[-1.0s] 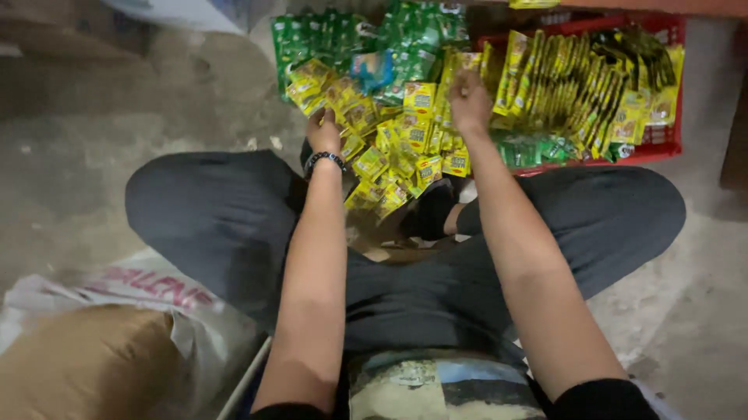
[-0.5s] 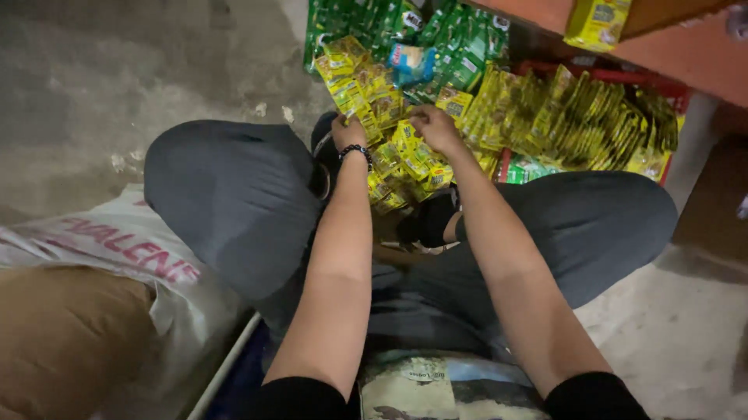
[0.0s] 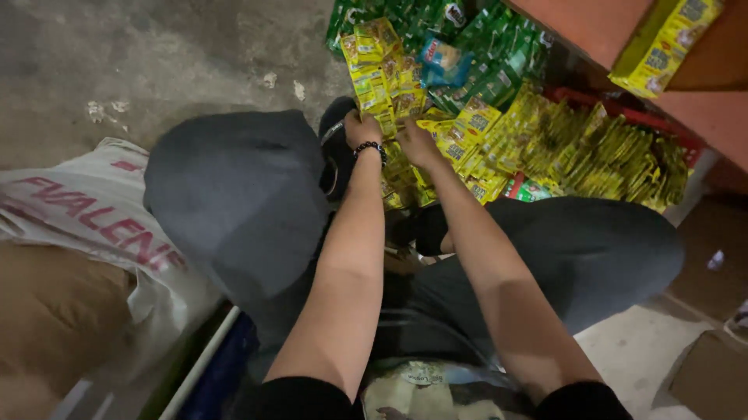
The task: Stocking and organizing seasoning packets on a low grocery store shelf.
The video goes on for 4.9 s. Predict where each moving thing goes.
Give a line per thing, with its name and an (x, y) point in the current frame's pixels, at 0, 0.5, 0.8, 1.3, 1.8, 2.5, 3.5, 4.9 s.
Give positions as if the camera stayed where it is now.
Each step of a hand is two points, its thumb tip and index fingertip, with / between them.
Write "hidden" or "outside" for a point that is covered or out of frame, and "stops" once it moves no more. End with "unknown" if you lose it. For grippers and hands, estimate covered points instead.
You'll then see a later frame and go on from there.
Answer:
long strip of yellow Magic Sarap seasoning packets: (374, 89) (376, 70) (380, 66) (445, 79) (663, 160) (704, 174) (740, 239) (686, 154)
left hand: (364, 110)/(358, 107) (380, 75)/(367, 67) (389, 67)/(378, 59) (471, 89)/(465, 101) (688, 175)/(662, 172) (667, 82)/(673, 128) (621, 34)/(668, 80) (700, 100)/(736, 101)
right hand: (397, 134)/(399, 120) (403, 146)/(406, 124) (409, 150)/(413, 137) (523, 73)/(518, 64) (711, 98)/(623, 100) outside outside outside/(710, 123)

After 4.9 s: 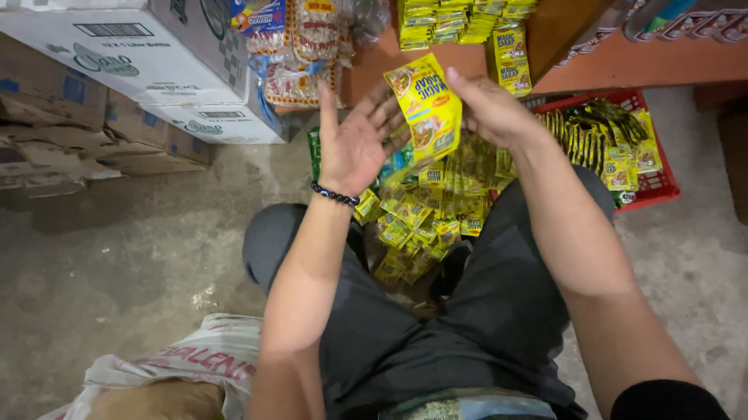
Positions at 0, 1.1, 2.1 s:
long strip of yellow Magic Sarap seasoning packets: (429, 114) (468, 65) (403, 87)
left hand: (320, 87)/(393, 78) (396, 133)/(397, 109) (278, 79)/(299, 73)
right hand: (454, 69)/(431, 93) (505, 67)/(484, 63) (498, 84)/(481, 74)

